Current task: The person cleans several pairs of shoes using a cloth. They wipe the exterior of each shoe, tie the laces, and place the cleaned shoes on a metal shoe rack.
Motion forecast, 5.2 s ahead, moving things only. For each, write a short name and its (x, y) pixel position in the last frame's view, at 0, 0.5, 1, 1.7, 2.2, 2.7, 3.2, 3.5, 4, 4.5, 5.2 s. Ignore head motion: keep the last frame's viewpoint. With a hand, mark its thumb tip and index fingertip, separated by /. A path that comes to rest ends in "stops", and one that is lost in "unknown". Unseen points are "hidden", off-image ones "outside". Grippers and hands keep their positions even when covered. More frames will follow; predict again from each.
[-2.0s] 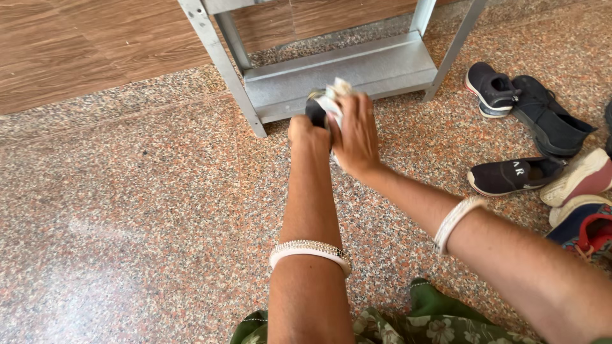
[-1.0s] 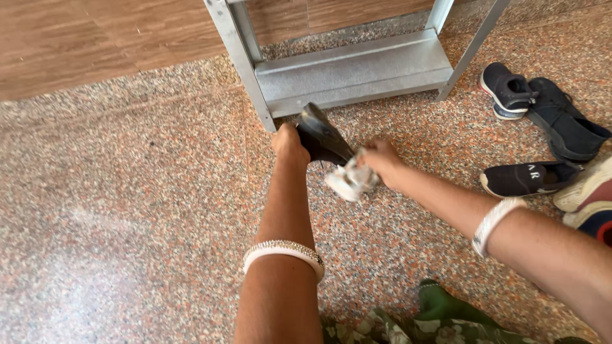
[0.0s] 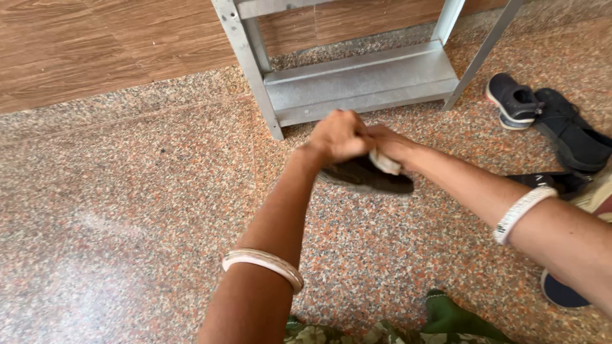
black lace-up shoe: (363, 174) (373, 177) (360, 161) (355, 174) (355, 175) (360, 175) (412, 128) (484, 68) hidden outside outside
pale striped cloth: (384, 161) (386, 164) (418, 172) (441, 182) stops
left hand: (364, 145)/(363, 145) (379, 158)/(360, 150) (355, 139)/(337, 143) (351, 175)/(327, 152) (354, 180)/(330, 166) (349, 165)/(339, 164) (388, 90)/(375, 113) outside/(418, 20) unknown
right hand: (364, 146)/(356, 141) (369, 156)/(366, 163) (402, 166)/(406, 167) (365, 184)/(372, 165) (367, 182)/(375, 171) (377, 170)/(384, 165) (416, 141)/(420, 116) (481, 82)/(497, 42) unknown

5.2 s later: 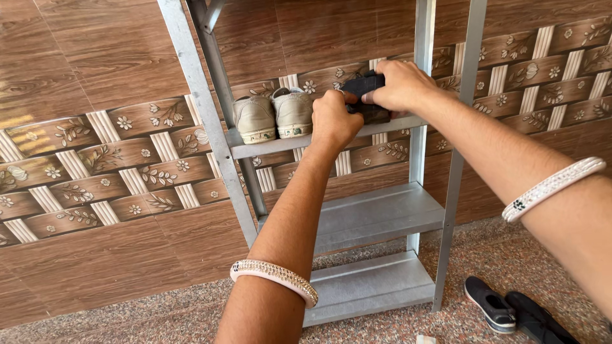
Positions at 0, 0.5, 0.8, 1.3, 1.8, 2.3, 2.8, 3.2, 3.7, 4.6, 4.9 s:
black lace-up shoe: (537, 320) (537, 320) (537, 320) (537, 320) (537, 320) (537, 320) (552, 313) (552, 304) (550, 310) stops
left hand: (353, 118)/(353, 99) (352, 121)/(351, 99) (355, 123)/(354, 102) (377, 151)/(380, 126) (449, 241)/(444, 219) (523, 306)/(521, 285) (548, 318)/(553, 297) (558, 326)/(560, 300) (552, 311)/(554, 309) (561, 322)/(536, 319) (560, 321)/(543, 316)
right hand: (364, 101)/(376, 85) (364, 98)/(369, 79) (366, 102)/(371, 81) (392, 150)/(393, 102) (461, 243)/(452, 204) (543, 291)/(530, 270) (578, 315)/(561, 300) (583, 318)/(574, 301) (571, 304)/(583, 304) (565, 328)/(575, 318) (568, 316)/(576, 313)

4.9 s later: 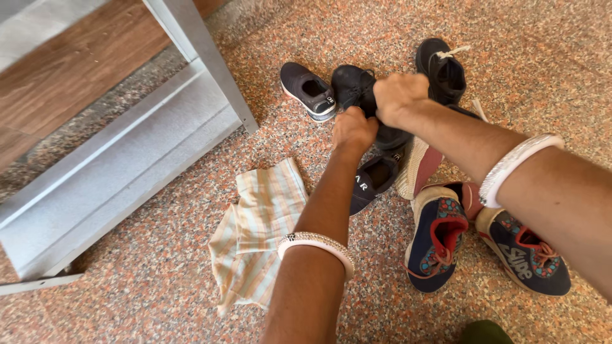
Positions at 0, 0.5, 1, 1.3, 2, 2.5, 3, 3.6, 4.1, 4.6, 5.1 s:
black lace-up shoe: (369, 105) (324, 142) (176, 284) (184, 286) (196, 293) (192, 293) (199, 288) (175, 309) (194, 285) (199, 281) (197, 280)
left hand: (376, 119)/(362, 118) (298, 139)/(283, 138) (176, 262)/(153, 246) (186, 288)/(179, 279) (175, 269)/(171, 264) (162, 261)/(164, 253) (181, 264)/(156, 257) (172, 265)/(148, 253) (171, 257)/(163, 253) (178, 254)/(165, 252) (171, 271)/(171, 260)
right hand: (382, 110)/(389, 102) (316, 109)/(331, 120) (200, 263)/(210, 260) (216, 287)/(215, 275) (190, 270)/(180, 269) (185, 252)/(172, 256) (184, 266)/(192, 260) (124, 249)/(138, 240) (204, 266)/(198, 256) (189, 259)/(193, 262) (199, 239)/(206, 243)

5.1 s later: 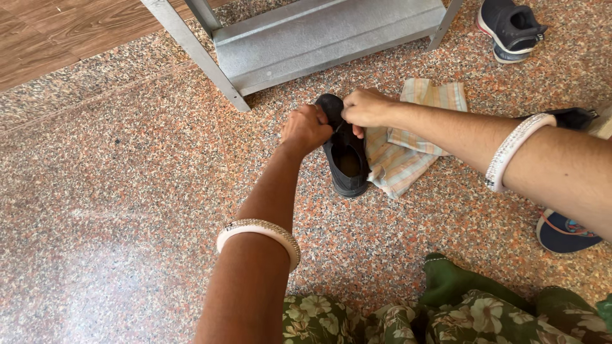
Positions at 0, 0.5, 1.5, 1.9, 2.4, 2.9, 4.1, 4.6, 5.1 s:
black lace-up shoe: (344, 146) (341, 148) (345, 145) (344, 140) (339, 134) (342, 140) stops
left hand: (321, 132)/(321, 125) (326, 128)/(315, 119) (333, 131)/(327, 107) (328, 136)/(325, 100) (319, 139)/(318, 98) (324, 141)/(322, 112) (328, 114)/(330, 114) (330, 113)/(334, 110) (339, 117)/(337, 111)
right hand: (349, 118)/(352, 124) (345, 141)/(345, 122) (354, 133)/(351, 107) (356, 128)/(352, 110) (356, 126)/(342, 88) (353, 140)/(351, 114) (342, 103)/(339, 102) (342, 107)/(336, 103) (342, 114)/(337, 108)

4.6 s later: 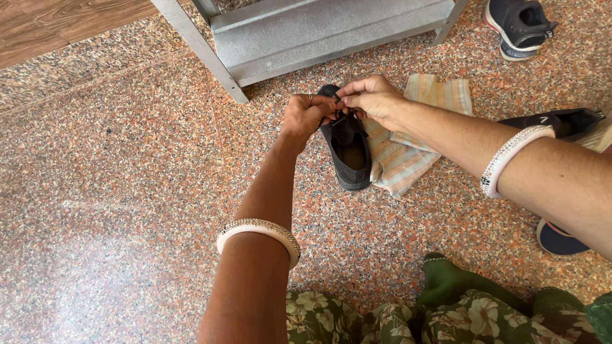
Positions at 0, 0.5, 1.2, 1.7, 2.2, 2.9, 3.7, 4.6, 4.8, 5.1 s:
left hand: (332, 107)/(336, 104) (341, 111)/(339, 105) (338, 119)/(329, 111) (338, 104)/(339, 96) (334, 101)/(332, 104) (324, 111)/(301, 106) (323, 123)/(324, 114) (319, 124)/(305, 112) (332, 115)/(326, 119) (342, 115)/(339, 120)
right hand: (344, 101)/(338, 97) (344, 108)/(339, 102) (345, 107)/(339, 106) (348, 105)/(343, 105) (347, 114)/(345, 103) (371, 115)/(370, 113) (358, 127)/(353, 123) (359, 119)/(357, 118) (355, 122)/(353, 121) (347, 107)/(344, 106)

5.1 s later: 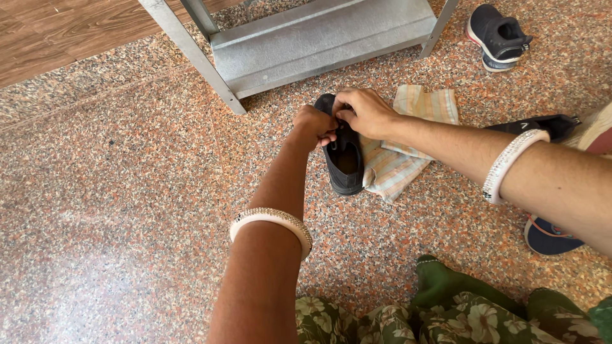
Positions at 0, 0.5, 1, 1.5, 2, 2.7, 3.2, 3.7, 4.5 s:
pale striped cloth: (402, 151) (402, 151) (402, 151) (402, 151) (402, 151) (411, 136) (424, 141) (430, 82) (389, 123)
left hand: (337, 123)/(334, 127) (333, 119)/(330, 112) (338, 111)/(330, 122) (334, 118)/(332, 122) (322, 118)/(305, 107) (387, 128)/(391, 112) (415, 103)/(400, 97) (402, 53)/(382, 83) (366, 99)/(354, 91)
right hand: (341, 115)/(338, 114) (342, 117)/(338, 119) (346, 119)/(343, 113) (344, 120)/(343, 114) (347, 128)/(350, 123) (416, 145)/(414, 115) (421, 85)/(424, 94) (416, 31)/(407, 45) (385, 114)/(368, 79)

